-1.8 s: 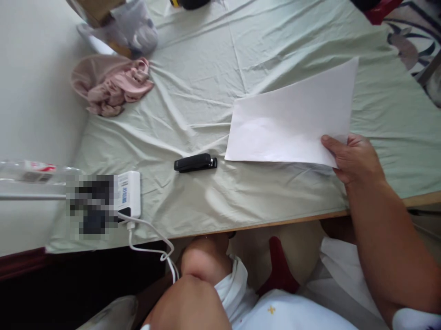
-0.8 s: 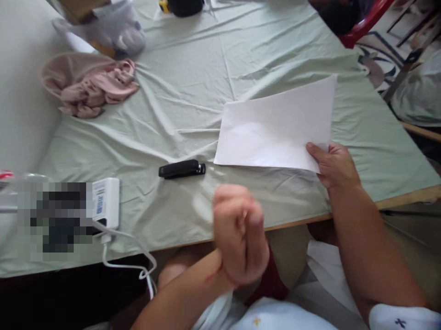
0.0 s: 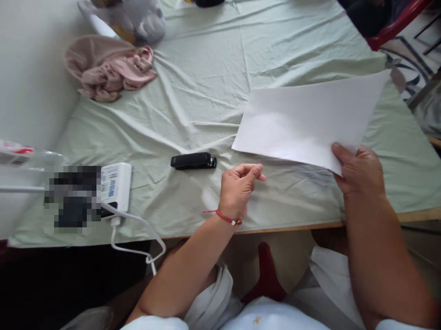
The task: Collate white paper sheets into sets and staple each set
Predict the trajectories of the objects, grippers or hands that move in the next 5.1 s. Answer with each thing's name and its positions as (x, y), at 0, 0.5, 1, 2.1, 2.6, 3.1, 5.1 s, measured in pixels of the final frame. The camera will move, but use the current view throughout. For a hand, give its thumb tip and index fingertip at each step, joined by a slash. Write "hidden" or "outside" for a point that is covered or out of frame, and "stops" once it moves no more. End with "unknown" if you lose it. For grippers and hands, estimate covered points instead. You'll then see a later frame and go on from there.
stack of white paper sheets: (307, 122) (301, 130) (298, 130) (300, 127) (288, 140) (291, 156) (291, 163)
left hand: (269, 160)/(261, 171) (223, 137)/(236, 148) (248, 155)/(238, 158) (240, 147)/(234, 155) (241, 149)/(235, 147) (238, 163)/(232, 150) (245, 169)/(247, 171)
right hand: (329, 145)/(336, 143) (330, 150)/(339, 148) (332, 149)/(341, 143) (336, 149)/(344, 144) (324, 166)/(325, 155) unknown

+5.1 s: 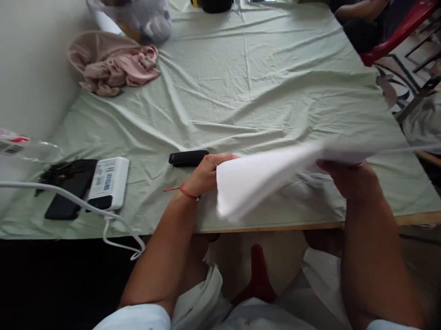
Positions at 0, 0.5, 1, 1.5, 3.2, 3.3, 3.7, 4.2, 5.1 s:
stack of white paper sheets: (286, 165) (288, 125) (288, 156) (290, 128) (284, 128) (279, 130) (270, 135) (275, 132) (274, 130)
black stapler: (189, 159) (189, 159) (189, 159) (189, 159) (189, 159) (189, 159) (194, 158) (200, 160) (199, 158)
left hand: (242, 169)/(244, 171) (238, 167)/(235, 156) (241, 165)/(234, 164) (234, 150)/(238, 152) (184, 140)/(187, 137) (188, 142)/(191, 139) (197, 147)/(201, 151) (202, 150)/(211, 149) (194, 147)/(195, 135)
right hand: (317, 160)/(319, 156) (313, 165)/(324, 153) (311, 164)/(321, 158) (316, 160)/(322, 157) (304, 152)/(319, 159) (301, 152)/(316, 159) (296, 154)/(302, 159) (299, 153)/(304, 156) (301, 151)/(304, 151)

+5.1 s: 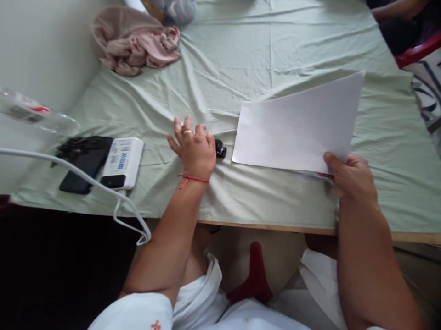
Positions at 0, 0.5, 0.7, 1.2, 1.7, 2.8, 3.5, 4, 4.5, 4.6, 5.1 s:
stack of white paper sheets: (296, 128) (308, 114) (306, 122) (306, 127) (313, 126) (299, 137) (321, 141) (312, 147) (316, 155) (315, 152) (303, 131)
black stapler: (216, 148) (204, 145) stops
left hand: (211, 136)/(213, 124) (227, 122)/(233, 121) (246, 132)/(248, 135) (258, 144)/(252, 152) (256, 149)/(248, 160) (255, 149)/(254, 143) (253, 159)/(246, 146) (256, 158)/(248, 149) (258, 173)/(250, 170) (259, 174)/(252, 170) (250, 149)/(246, 142)
right hand: (323, 153)/(326, 154) (334, 151)/(345, 147) (332, 155)/(341, 151) (340, 154)/(349, 152) (345, 153)/(353, 149) (338, 153)/(342, 149) (337, 164)/(351, 160) (336, 164)/(351, 158) unknown

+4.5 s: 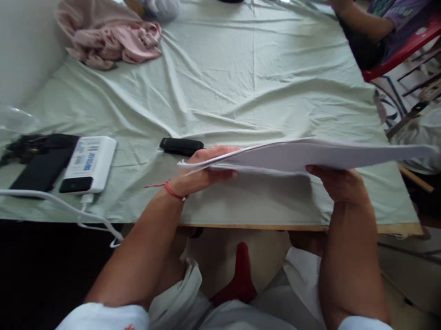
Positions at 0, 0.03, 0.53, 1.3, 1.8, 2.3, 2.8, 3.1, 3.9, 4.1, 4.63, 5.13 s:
stack of white paper sheets: (289, 156) (290, 153) (278, 133) (276, 140) (277, 144) (280, 135) (273, 140) (271, 140) (273, 138) (276, 136) stops
black stapler: (183, 147) (183, 147) (183, 147) (183, 147) (183, 147) (187, 148) (190, 148) (193, 148) (192, 149) (192, 150) (194, 151) (196, 152)
left hand: (237, 174)/(229, 171) (238, 175)/(231, 171) (228, 150)/(226, 143) (227, 146)/(232, 151) (216, 152)/(217, 160) unknown

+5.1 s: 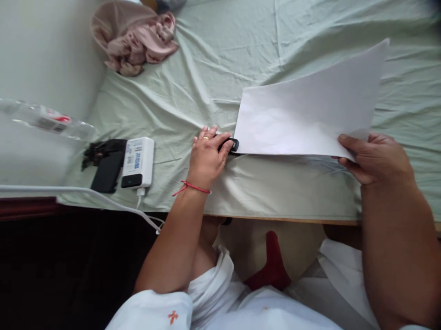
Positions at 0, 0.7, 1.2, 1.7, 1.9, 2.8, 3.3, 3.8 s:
stack of white paper sheets: (309, 112) (314, 109) (332, 90) (318, 124) (318, 125) (326, 125) (325, 126) (334, 113)
black stapler: (223, 144) (209, 131) stops
left hand: (230, 143)/(234, 138) (216, 131)/(208, 118) (232, 117)/(232, 122) (264, 138)/(254, 156) (265, 136)/(255, 146) (272, 152)/(254, 158) (264, 146)/(250, 151) (259, 143)/(249, 145)
right hand: (333, 140)/(341, 136) (338, 145)/(340, 136) (359, 142)/(369, 133) (360, 135)/(364, 138) (362, 136)/(364, 138) (373, 136)/(371, 135) (368, 134)/(371, 134) (378, 130)/(387, 130)

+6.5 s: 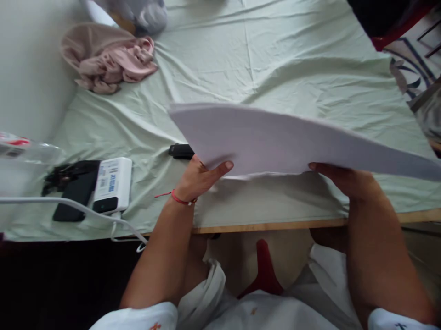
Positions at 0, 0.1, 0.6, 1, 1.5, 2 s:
stack of white paper sheets: (286, 143) (286, 160) (283, 131) (270, 140) (278, 132) (280, 129)
left hand: (233, 162)/(231, 152) (231, 164)/(233, 153) (233, 158)/(232, 148) (237, 161)/(235, 155) (236, 162)/(232, 165) (230, 164)/(220, 165)

